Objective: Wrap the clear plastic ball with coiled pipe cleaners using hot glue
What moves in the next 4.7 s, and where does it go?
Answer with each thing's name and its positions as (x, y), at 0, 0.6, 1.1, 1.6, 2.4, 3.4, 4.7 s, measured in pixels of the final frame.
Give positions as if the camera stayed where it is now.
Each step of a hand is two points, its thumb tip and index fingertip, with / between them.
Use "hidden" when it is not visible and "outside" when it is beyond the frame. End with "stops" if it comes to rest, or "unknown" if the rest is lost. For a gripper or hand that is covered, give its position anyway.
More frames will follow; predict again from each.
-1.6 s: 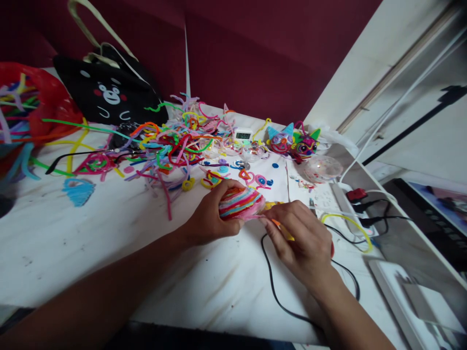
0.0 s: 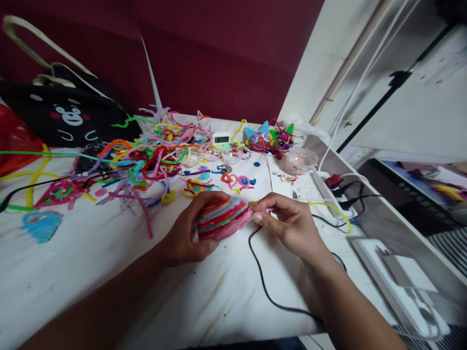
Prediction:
left hand: (219, 243)/(227, 199) (221, 249)/(229, 203) (221, 250)/(228, 205) (217, 246)/(224, 202) (221, 246)/(225, 199) (217, 237)/(226, 196) (234, 230)/(226, 195)
right hand: (252, 215)/(254, 213) (251, 225)/(259, 214) (252, 226)/(259, 205) (249, 213)/(250, 224) (250, 210)/(247, 216) (251, 208)/(248, 212) (234, 225)/(233, 238)

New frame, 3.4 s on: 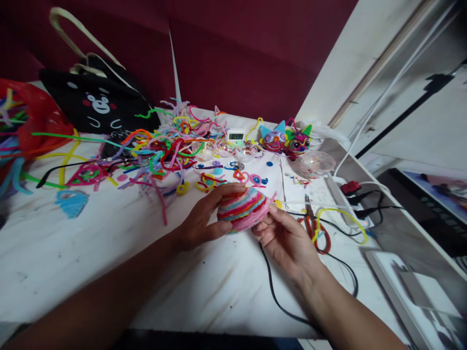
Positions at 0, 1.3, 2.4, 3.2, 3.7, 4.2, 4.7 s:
plastic ball wrapped in striped pipe cleaners: (243, 209) (238, 207) (238, 210) (240, 211) (238, 211) (231, 205) (228, 203)
yellow hot glue gun: (277, 206) (277, 206) (277, 206) (277, 206) (277, 206) (268, 209) (269, 210)
left hand: (233, 229)/(243, 191) (248, 225)/(242, 190) (244, 228)/(242, 191) (243, 232)/(246, 193) (239, 224)/(242, 189) (228, 204)/(233, 183) (226, 200)/(232, 182)
right hand: (268, 205)/(264, 209) (250, 220)/(248, 232) (239, 233)/(238, 245) (240, 239)/(234, 244) (235, 238)/(226, 240) (278, 218)/(280, 220) (286, 220)/(285, 223)

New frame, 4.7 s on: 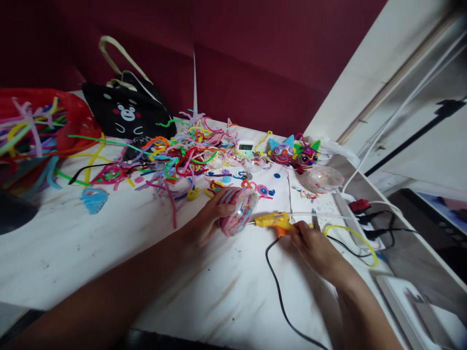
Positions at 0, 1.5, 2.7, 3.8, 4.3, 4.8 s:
yellow hot glue gun: (276, 222) (311, 230) (292, 235) stops
right hand: (293, 233)/(292, 236) (294, 246)/(296, 237) (293, 252)/(290, 237) (295, 249)/(289, 232) (292, 252)/(285, 235) (295, 248)/(287, 234)

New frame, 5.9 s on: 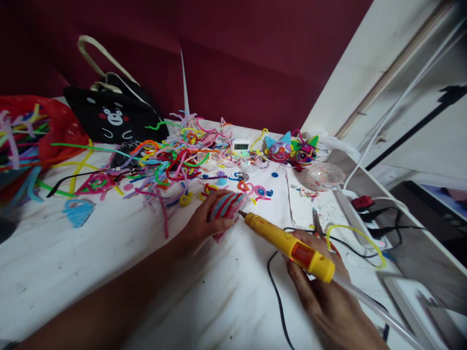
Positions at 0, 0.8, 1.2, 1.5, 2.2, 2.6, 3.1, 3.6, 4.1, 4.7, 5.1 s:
yellow hot glue gun: (289, 245) (288, 246) (286, 249) (291, 242) (283, 254) (291, 241) (291, 243) (285, 251) (288, 247) (273, 228) (260, 237)
left hand: (234, 221)/(233, 196) (234, 221)/(233, 197) (234, 222)/(233, 197) (234, 223)/(234, 197) (232, 221)/(232, 196) (233, 224)/(233, 197) (234, 225)/(234, 199) (233, 223)/(233, 197) (232, 225)/(234, 199) (228, 226)/(227, 191) (234, 238)/(234, 196)
right hand: (293, 260)/(284, 245) (294, 263)/(283, 248) (291, 265)/(281, 250) (294, 257)/(286, 245) (290, 268)/(279, 252) (295, 258)/(287, 244) (293, 260)/(286, 244) (292, 268)/(281, 252) (292, 262)/(282, 249) (276, 247)/(281, 248) (266, 248)/(264, 243)

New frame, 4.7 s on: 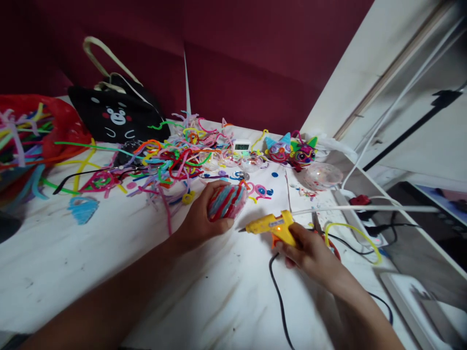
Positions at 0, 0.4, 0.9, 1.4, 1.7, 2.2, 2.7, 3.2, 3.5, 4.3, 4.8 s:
plastic ball wrapped in striped pipe cleaners: (228, 202) (234, 211) (239, 220) (241, 221) (242, 222) (242, 223) (243, 222) (242, 223) (242, 222) (241, 225) (244, 214)
yellow hot glue gun: (274, 226) (262, 233) (267, 229) (272, 226) stops
left hand: (232, 221)/(230, 188) (238, 233)/(237, 193) (239, 238)/(245, 199) (240, 240)/(248, 201) (243, 241)/(246, 203) (243, 242)/(247, 205) (246, 243)/(247, 204) (242, 241)/(247, 203) stops
right hand: (278, 243)/(282, 244) (268, 243)/(266, 239) (246, 238)/(250, 245) (250, 238)/(252, 247) (250, 239)/(253, 246) (251, 239)/(252, 246) (250, 243)/(252, 248) (253, 242)/(249, 250) (253, 243)/(246, 248) (254, 240)/(248, 255) (258, 242)/(248, 251)

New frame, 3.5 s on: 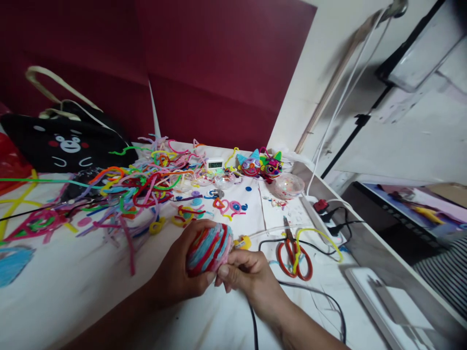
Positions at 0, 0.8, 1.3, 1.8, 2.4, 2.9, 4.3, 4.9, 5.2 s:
plastic ball wrapped in striped pipe cleaners: (209, 250) (209, 252) (212, 240) (207, 244) (210, 253) (210, 255) (214, 246) (212, 250) (211, 250)
right hand: (217, 273)/(213, 278) (220, 268)/(217, 285) (223, 270)/(217, 280) (220, 277)/(221, 289) (224, 286)/(224, 294) (223, 288)/(223, 295) (225, 286)/(228, 291) (230, 288)/(229, 293) (229, 287)/(232, 293)

